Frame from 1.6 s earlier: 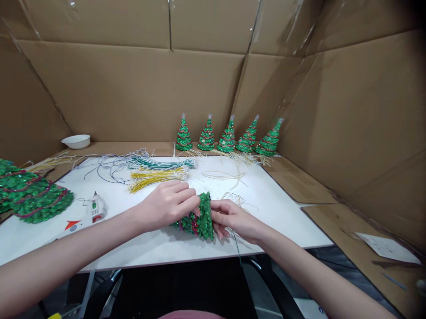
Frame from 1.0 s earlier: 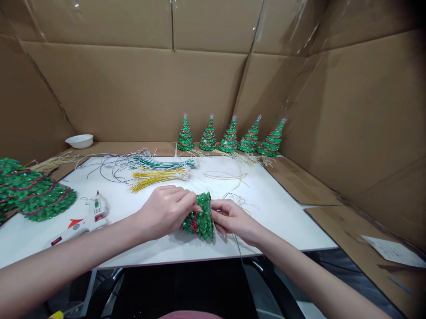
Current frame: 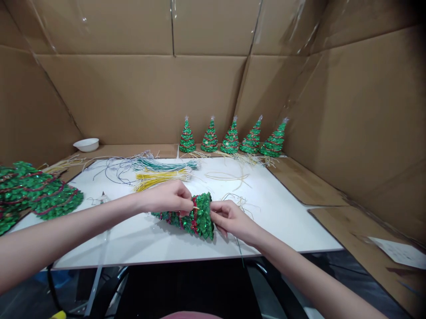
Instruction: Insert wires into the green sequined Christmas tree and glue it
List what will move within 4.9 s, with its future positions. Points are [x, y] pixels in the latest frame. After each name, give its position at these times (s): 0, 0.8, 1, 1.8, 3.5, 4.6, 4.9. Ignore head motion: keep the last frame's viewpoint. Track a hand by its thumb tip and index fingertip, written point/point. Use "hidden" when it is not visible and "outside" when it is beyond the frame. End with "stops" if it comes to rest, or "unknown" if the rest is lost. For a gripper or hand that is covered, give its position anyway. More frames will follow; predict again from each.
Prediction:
green sequined Christmas tree: [193, 218] [192, 218] [191, 216] [189, 215] [180, 218] stops
white hot glue gun: [102, 201] [102, 201] [102, 201] [102, 201] hidden [132, 219] [133, 221]
thin yellow wire: [197, 208] [195, 207] [194, 208] [194, 206] [185, 206] [185, 200] [185, 200]
left hand: [189, 209]/[182, 216] [190, 199]/[184, 217] [185, 195]/[180, 212] [154, 185]/[157, 189] unknown
right hand: [202, 216]/[216, 222] [202, 217]/[217, 223] [203, 217]/[218, 222] [202, 214]/[210, 224] [195, 210]/[204, 227] [191, 200]/[195, 217] [191, 201]/[194, 217]

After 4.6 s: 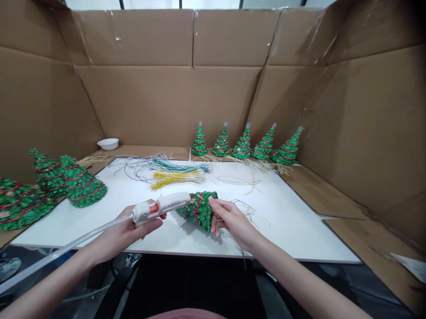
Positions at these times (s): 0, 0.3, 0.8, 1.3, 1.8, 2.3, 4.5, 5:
white hot glue gun: [156, 209] [159, 210] [159, 209] [159, 209] [160, 210] [158, 211] hidden [116, 194]

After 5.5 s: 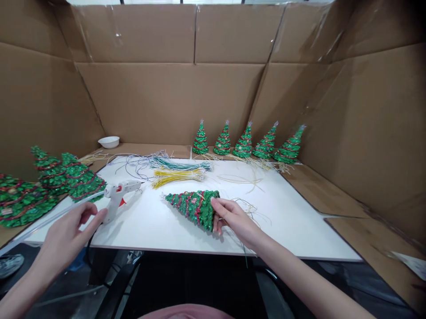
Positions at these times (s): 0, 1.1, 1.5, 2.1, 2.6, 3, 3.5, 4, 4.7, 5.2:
green sequined Christmas tree: [197, 208] [200, 207] [200, 208] [203, 210] stops
left hand: [107, 212]/[98, 217] [207, 222]/[207, 192] [200, 200]/[206, 192] [205, 199]/[213, 186] [205, 199]/[217, 190] [207, 199]/[218, 191] [210, 198]/[220, 191] [208, 199]/[219, 190] [207, 197]/[218, 189] [206, 200]/[218, 192]
right hand: [209, 198]/[212, 214] [212, 204]/[215, 215] [212, 204]/[217, 217] [209, 206]/[216, 215] [209, 206]/[219, 214] [209, 205]/[220, 214] [209, 203]/[219, 213] [213, 206]/[214, 212] [213, 206]/[219, 215] [216, 205]/[212, 210]

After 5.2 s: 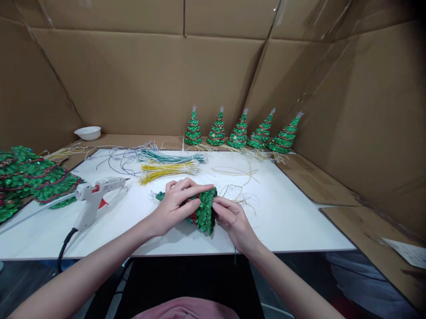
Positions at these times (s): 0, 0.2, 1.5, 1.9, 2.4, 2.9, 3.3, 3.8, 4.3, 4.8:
green sequined Christmas tree: [198, 211] [199, 210] [197, 212] [196, 212] [197, 214] [197, 214] [194, 213] [185, 218] stops
left hand: [200, 199]/[213, 188] [201, 198]/[214, 188] [202, 203]/[215, 186] [204, 202]/[216, 189] [207, 200]/[218, 194] [208, 201]/[219, 194] [205, 198]/[216, 183] [190, 179]/[210, 162] [198, 184]/[224, 171] [179, 178]/[204, 161]
right hand: [211, 204]/[207, 208] [213, 204]/[208, 208] [209, 206]/[206, 210] [210, 206]/[207, 210] [211, 206]/[207, 212] [212, 206]/[209, 211] [212, 205]/[207, 213] [213, 207]/[211, 204] [170, 215]/[168, 216] [232, 196]/[234, 206]

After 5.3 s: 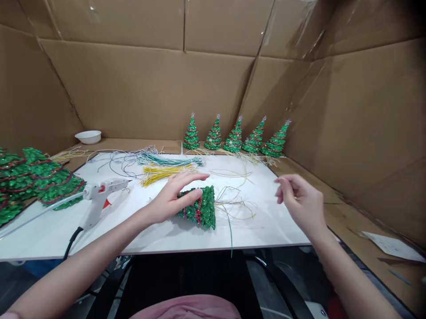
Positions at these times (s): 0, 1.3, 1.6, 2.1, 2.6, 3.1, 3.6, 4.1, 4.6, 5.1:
left hand: [201, 192]/[210, 179] [193, 211]/[209, 199] [186, 215]/[204, 209] [189, 219]/[194, 192] [192, 225]/[198, 196] [193, 229]/[198, 197] [193, 232]/[197, 199] [193, 233]/[197, 200] unknown
right hand: [278, 179]/[273, 181] [209, 207]/[215, 187] [205, 217]/[212, 191] [212, 232]/[214, 199] [207, 234]/[216, 201] [206, 231]/[216, 204] [208, 237]/[218, 206] [207, 236]/[217, 208] [208, 236]/[218, 213] [208, 234]/[220, 209]

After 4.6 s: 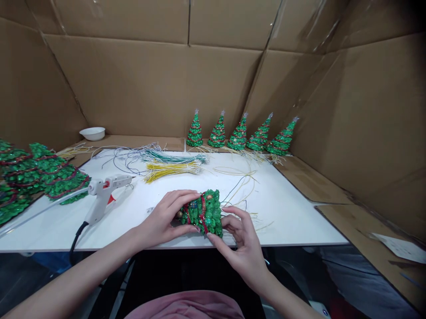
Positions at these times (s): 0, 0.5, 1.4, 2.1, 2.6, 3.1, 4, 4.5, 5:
green sequined Christmas tree: [198, 212] [199, 211] [199, 211] [200, 214] [200, 212] [199, 212] [190, 224] [198, 213] [198, 216]
thin yellow wire: hidden hidden hidden hidden [231, 170] [248, 129] [159, 201] [170, 227] [183, 227]
right hand: [212, 233]/[223, 211] [212, 231]/[225, 207] [214, 232]/[221, 208] [252, 152]/[245, 166] [233, 170]/[235, 171] [249, 137]/[250, 138] [183, 202]/[181, 211] [201, 223]/[195, 193] [206, 230]/[198, 199]

